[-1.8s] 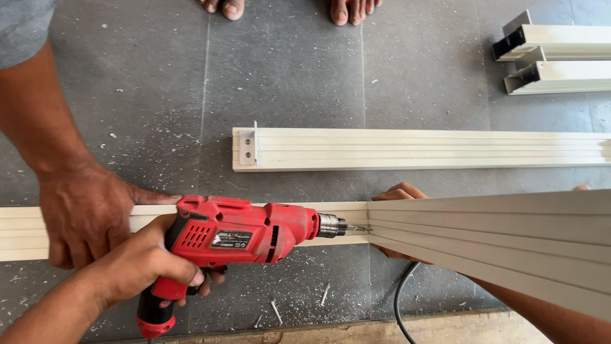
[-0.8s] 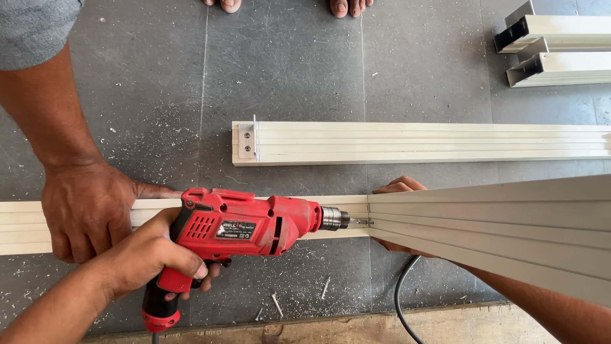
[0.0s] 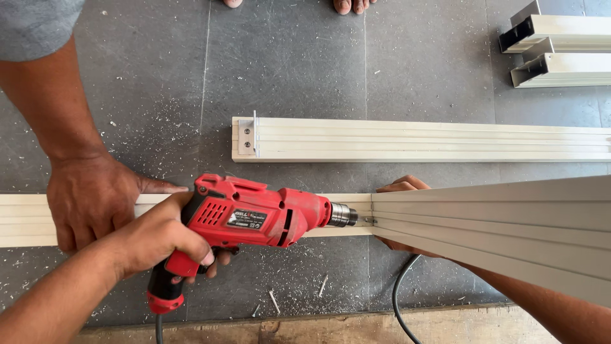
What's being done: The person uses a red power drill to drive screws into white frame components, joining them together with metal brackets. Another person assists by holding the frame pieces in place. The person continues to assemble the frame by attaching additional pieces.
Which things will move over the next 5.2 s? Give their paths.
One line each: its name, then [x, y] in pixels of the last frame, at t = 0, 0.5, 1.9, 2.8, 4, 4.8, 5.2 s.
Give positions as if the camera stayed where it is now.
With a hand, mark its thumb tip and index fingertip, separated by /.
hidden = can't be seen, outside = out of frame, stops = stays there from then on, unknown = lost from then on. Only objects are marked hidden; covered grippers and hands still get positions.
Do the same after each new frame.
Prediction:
red power drill: [246, 218] [254, 219] [149, 254] [146, 245] [149, 230] [195, 226] [235, 227]
small metal screw: hidden hidden [270, 327] [318, 197] [321, 183] [344, 197] [374, 210]
left hand: [211, 252]/[230, 227] [221, 256]/[236, 236] [103, 334]/[151, 260] [92, 319]/[148, 251] [108, 287]/[153, 235] [157, 278]/[191, 239] [197, 273]/[233, 235]
right hand: [372, 232]/[376, 214] [376, 233]/[383, 218] [278, 332]/[262, 318] [336, 201]/[327, 193] [436, 277]/[442, 262] [378, 241]/[378, 198] [377, 233]/[381, 195]

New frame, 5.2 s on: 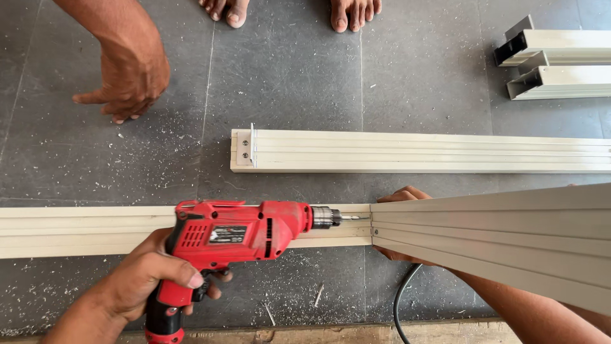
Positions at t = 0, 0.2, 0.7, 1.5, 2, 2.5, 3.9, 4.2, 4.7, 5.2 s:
red power drill: [229, 234] [237, 231] [236, 232] [237, 232] [237, 232] [240, 227] [244, 223] [249, 221] [253, 219] [257, 209]
small metal screw: [365, 219] [369, 217] [370, 218] [371, 215] [372, 216] [373, 215] [375, 215] [377, 214] stops
left hand: [191, 277]/[228, 242] [199, 273]/[234, 241] [202, 274]/[232, 244] [202, 274]/[232, 243] [203, 277]/[236, 241] [202, 271]/[227, 250] [207, 266]/[230, 249] [212, 264]/[238, 248] [221, 258]/[244, 242] [226, 243]/[253, 223]

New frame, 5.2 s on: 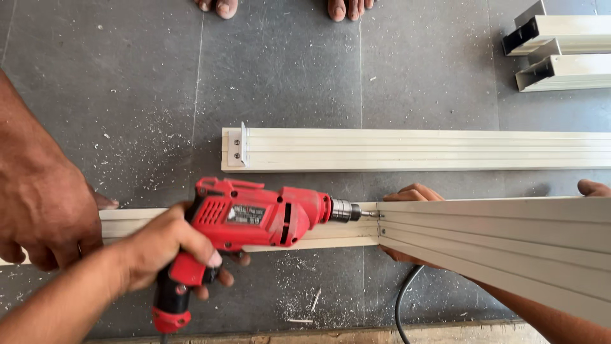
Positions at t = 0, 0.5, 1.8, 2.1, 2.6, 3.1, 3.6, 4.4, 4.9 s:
red power drill: [247, 215] [249, 211] [255, 212] [253, 217] [252, 247] outside outside outside outside
left hand: [213, 253]/[244, 229] [214, 251]/[243, 228] [218, 250]/[244, 234] [219, 254]/[242, 240] [207, 304]/[243, 263] outside outside outside unknown

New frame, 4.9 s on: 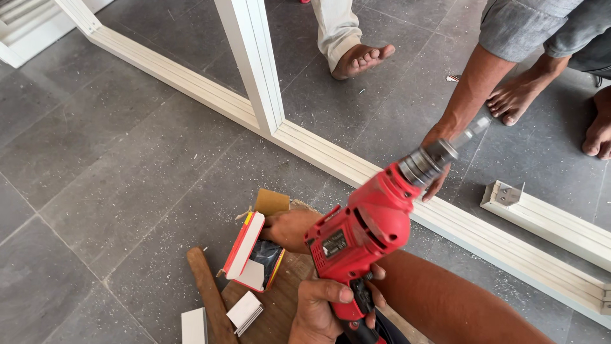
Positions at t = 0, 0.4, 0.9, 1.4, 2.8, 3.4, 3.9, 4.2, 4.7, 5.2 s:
red power drill: [351, 237] [336, 228] [345, 226] [391, 237] [492, 301] outside hidden hidden outside outside
small metal screw: hidden hidden hidden [291, 225] hidden hidden outside hidden outside outside
left hand: [341, 296]/[368, 251] [335, 285]/[360, 247] [339, 281]/[364, 246] [375, 293]/[405, 261] outside/[491, 317] outside unknown
right hand: [276, 238]/[263, 234] [273, 233]/[262, 229] [269, 230]/[264, 223] [298, 223]/[293, 220] outside outside outside unknown

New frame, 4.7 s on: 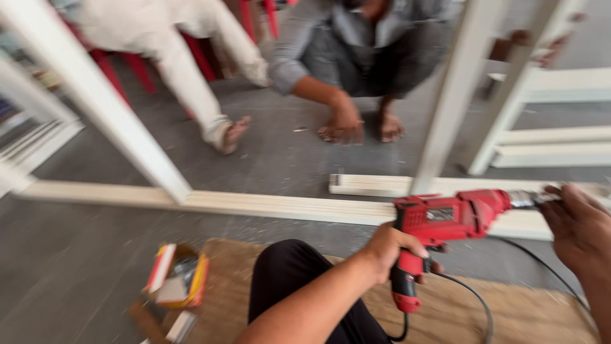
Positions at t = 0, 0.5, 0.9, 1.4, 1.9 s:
red power drill: [441, 217] [400, 234] [399, 246] [412, 234] [432, 252]
black power cord: [525, 251] [525, 251] [525, 251] [470, 242] outside
small metal screw: [552, 197] [479, 206] [474, 245] [491, 216] [515, 248]
left hand: [420, 251]/[442, 231] [387, 260]/[405, 243] [384, 264]/[403, 265] [399, 251]/[415, 249] [416, 267]/[431, 266]
right hand: [563, 185]/[555, 185] [478, 192]/[474, 196] [479, 240]/[472, 237] [455, 269]/[463, 266] outside

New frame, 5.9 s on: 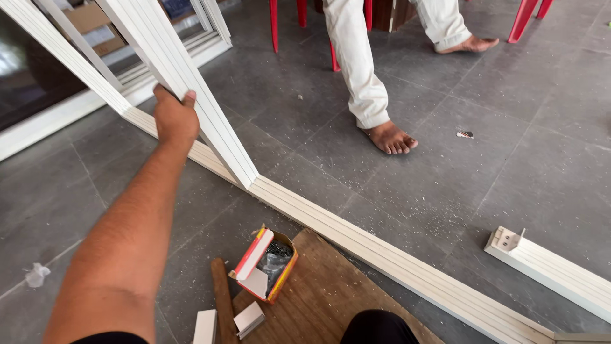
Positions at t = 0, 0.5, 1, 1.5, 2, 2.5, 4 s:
white metal frame assembly: [286, 203] [399, 261] outside stops
left hand: [188, 89]/[158, 78] [219, 93]/[191, 77] [456, 244]/[446, 207] outside outside unknown

